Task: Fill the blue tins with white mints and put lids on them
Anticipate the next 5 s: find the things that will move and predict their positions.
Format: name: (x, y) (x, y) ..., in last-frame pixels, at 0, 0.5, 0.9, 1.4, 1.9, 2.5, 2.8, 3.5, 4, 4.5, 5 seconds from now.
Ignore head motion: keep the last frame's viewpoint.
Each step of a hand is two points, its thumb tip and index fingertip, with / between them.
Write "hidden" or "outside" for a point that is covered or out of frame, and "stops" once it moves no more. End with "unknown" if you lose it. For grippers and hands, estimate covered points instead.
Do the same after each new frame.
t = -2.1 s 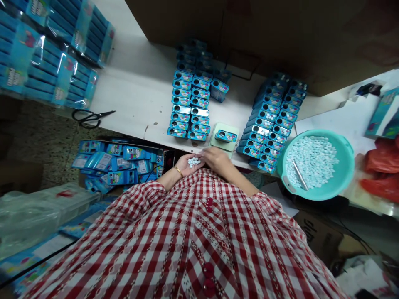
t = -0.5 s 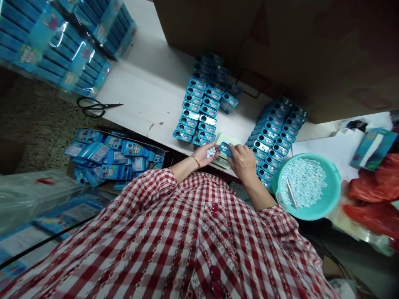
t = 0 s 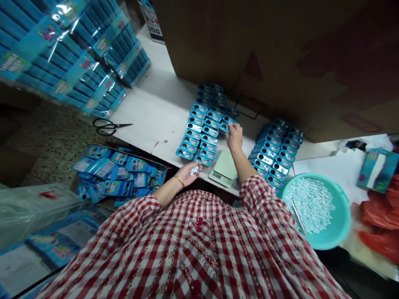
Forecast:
blue mint tin: hidden (248, 183) (233, 173) (230, 168) stops
handful of white mints: (195, 170) (201, 174) (204, 179) (195, 188) (201, 182) (208, 175) (201, 177) (196, 182) (208, 177) (221, 167) (222, 165)
thin metal tweezers: hidden hidden hidden hidden hidden (231, 169) (232, 169) (222, 174) (215, 178) (232, 170) (240, 176)
left hand: (199, 163)/(201, 163) (206, 168)/(208, 168) (208, 173)/(210, 173) (203, 184)/(206, 178) (201, 187)/(206, 180) (216, 170)/(220, 166) (209, 172)/(212, 167) (200, 171)/(206, 173) (212, 170)/(215, 171) (221, 165)/(223, 163) (224, 168)/(226, 161)
right hand: (227, 133)/(227, 125) (249, 187)/(251, 183) (236, 178)/(233, 176) (200, 187)/(196, 180) (202, 187)/(197, 185) (228, 168)/(225, 165) (230, 167)/(225, 165) (202, 184)/(200, 177) (212, 177)/(209, 176) (229, 167)/(226, 166) (236, 173)/(232, 171)

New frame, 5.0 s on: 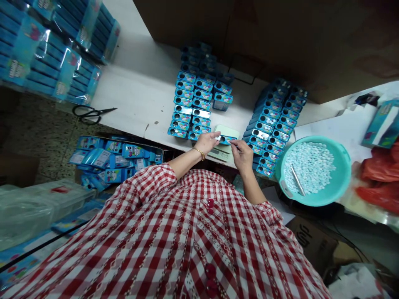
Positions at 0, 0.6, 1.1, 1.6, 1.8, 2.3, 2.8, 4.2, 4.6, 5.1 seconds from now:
blue mint tin: hidden hidden hidden hidden hidden hidden hidden (249, 147) (225, 142) (227, 142)
handful of white mints: (218, 138) (200, 142) (186, 145) (188, 147) hidden hidden hidden hidden hidden hidden
thin metal tweezers: (236, 147) (248, 146) (242, 144) (239, 145) (242, 144) (246, 153) (249, 150) hidden hidden (249, 148)
left hand: (220, 142)/(222, 134) (206, 133)/(206, 130) (188, 139)/(189, 135) (192, 144)/(192, 140) (201, 145)/(203, 141) (221, 138)/(228, 137) (213, 135)/(215, 135) (201, 142)/(204, 141) (204, 147)/(207, 146) (203, 148)/(205, 147)
right hand: (232, 144)/(228, 143) (246, 145)/(242, 142) (235, 146)/(241, 134) (230, 145)/(236, 133) (236, 145)/(239, 135) (242, 153)/(243, 146) (245, 149)/(246, 143) (250, 153)/(249, 149) (229, 147)/(225, 145) (248, 149)/(247, 144)

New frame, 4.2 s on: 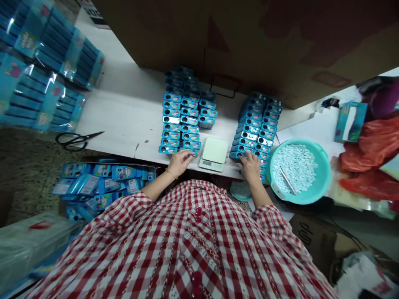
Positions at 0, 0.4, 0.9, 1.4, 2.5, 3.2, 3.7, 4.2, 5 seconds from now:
blue mint tin: (238, 155) (216, 154) (217, 153) (217, 153) (211, 150) (220, 152) (217, 155) stops
handful of white mints: hidden hidden hidden hidden hidden (193, 158) (186, 162) (185, 163) (198, 166)
thin metal tweezers: hidden hidden (238, 157) (235, 158) hidden hidden (243, 157) (245, 157) (228, 158)
right hand: (239, 161)/(239, 158) (219, 158)/(215, 157) (237, 159)/(236, 154) (231, 158)/(232, 150) (208, 162)/(199, 157) (220, 155)/(225, 149) (239, 159)/(244, 150) (243, 156)/(245, 151) (201, 167)/(198, 163)

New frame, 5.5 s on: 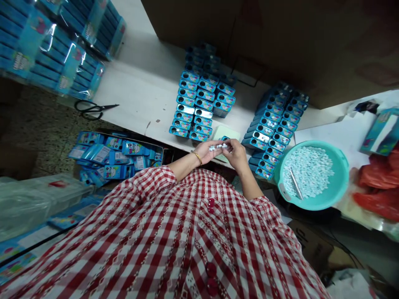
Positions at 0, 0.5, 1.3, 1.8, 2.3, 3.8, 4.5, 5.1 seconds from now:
blue mint tin: (228, 142) (228, 142) (228, 142) (228, 142) (228, 142) (227, 143) (219, 115) (222, 116)
handful of white mints: (216, 147) (201, 145) (204, 147) (199, 146) hidden (200, 149) (189, 152) (181, 155)
thin metal tweezers: (228, 147) (238, 142) (234, 143) (242, 144) (216, 152) (232, 145) hidden hidden
left hand: (219, 142)/(224, 140) (204, 139)/(208, 137) (206, 141)/(210, 140) (202, 142)/(205, 137) (211, 148)/(214, 140) (203, 142)/(208, 142) (197, 149)/(200, 147) (185, 151)/(187, 148)
right hand: (224, 148)/(223, 144) (237, 142)/(234, 142) (232, 141)/(229, 141) (238, 144)/(242, 137) (214, 151)/(212, 146) (226, 144)/(225, 139) (223, 120)/(222, 112) (210, 122)/(213, 118)

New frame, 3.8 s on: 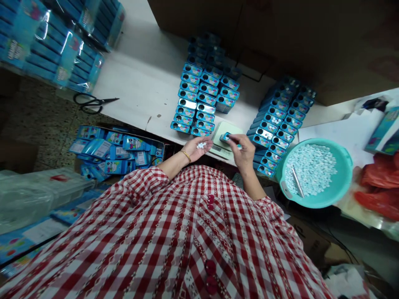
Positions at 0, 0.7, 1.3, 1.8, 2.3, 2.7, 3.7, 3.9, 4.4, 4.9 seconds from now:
blue mint tin: (230, 140) (222, 111) stops
blue mint tin: (260, 141) (260, 141) (260, 141) (260, 141) (260, 141) (256, 142) (234, 144) (234, 144) (234, 144) (230, 139)
handful of white mints: (201, 145) (191, 149) (183, 151) (177, 142) (194, 151) (199, 151) (199, 158) (197, 154) (204, 148) hidden
thin metal tweezers: (234, 142) hidden hidden hidden hidden hidden hidden (243, 159) hidden hidden
left hand: (205, 138)/(210, 138) (199, 145)/(201, 144) (187, 147)/(188, 145) (181, 138)/(181, 136) (199, 147)/(200, 145) (204, 146)/(206, 145) (201, 152)/(207, 154) (199, 147)/(205, 148) (205, 140)/(212, 140) (213, 134)/(220, 134)
right hand: (229, 141)/(228, 135) (225, 116)/(225, 108) (212, 118)/(215, 114) (206, 117)/(212, 112) (215, 148)/(216, 139) (257, 145)/(254, 144) (209, 169)/(206, 170) (237, 159)/(240, 155) (234, 148)/(237, 140) (214, 148)/(209, 143)

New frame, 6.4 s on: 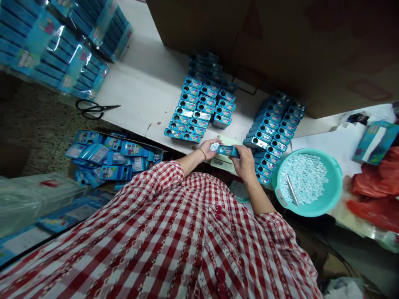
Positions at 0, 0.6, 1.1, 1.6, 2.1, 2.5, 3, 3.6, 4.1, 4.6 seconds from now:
blue mint tin: (228, 151) (233, 152) (233, 152) (233, 152) (233, 152) (233, 152) (233, 152) (219, 125) stops
blue mint tin: (259, 143) (259, 143) (259, 143) (259, 143) (259, 143) (259, 143) (259, 143) (259, 143) (256, 143) (243, 150)
handful of white mints: (214, 147) (201, 160) (193, 161) (196, 159) (205, 156) (202, 154) (207, 155) (192, 152) (197, 152) (200, 154)
thin metal tweezers: hidden (214, 163) (223, 160) (233, 158) (243, 155) (259, 157) (224, 158) hidden hidden hidden
left hand: (217, 140)/(221, 140) (203, 153)/(207, 153) (199, 156)/(206, 155) (202, 153)/(205, 154) (205, 149)/(210, 150) (203, 147)/(208, 148) (207, 148)/(213, 148) (192, 145)/(195, 146) (199, 145)/(202, 146) (202, 148)/(205, 149)
right hand: (231, 156)/(231, 146) (216, 166)/(214, 158) (198, 166)/(194, 164) (200, 165)/(197, 163) (240, 152)/(237, 149) (255, 154)/(254, 150) (226, 156)/(225, 150) (217, 130)/(216, 122) (255, 146)/(253, 145) (242, 153)/(238, 152)

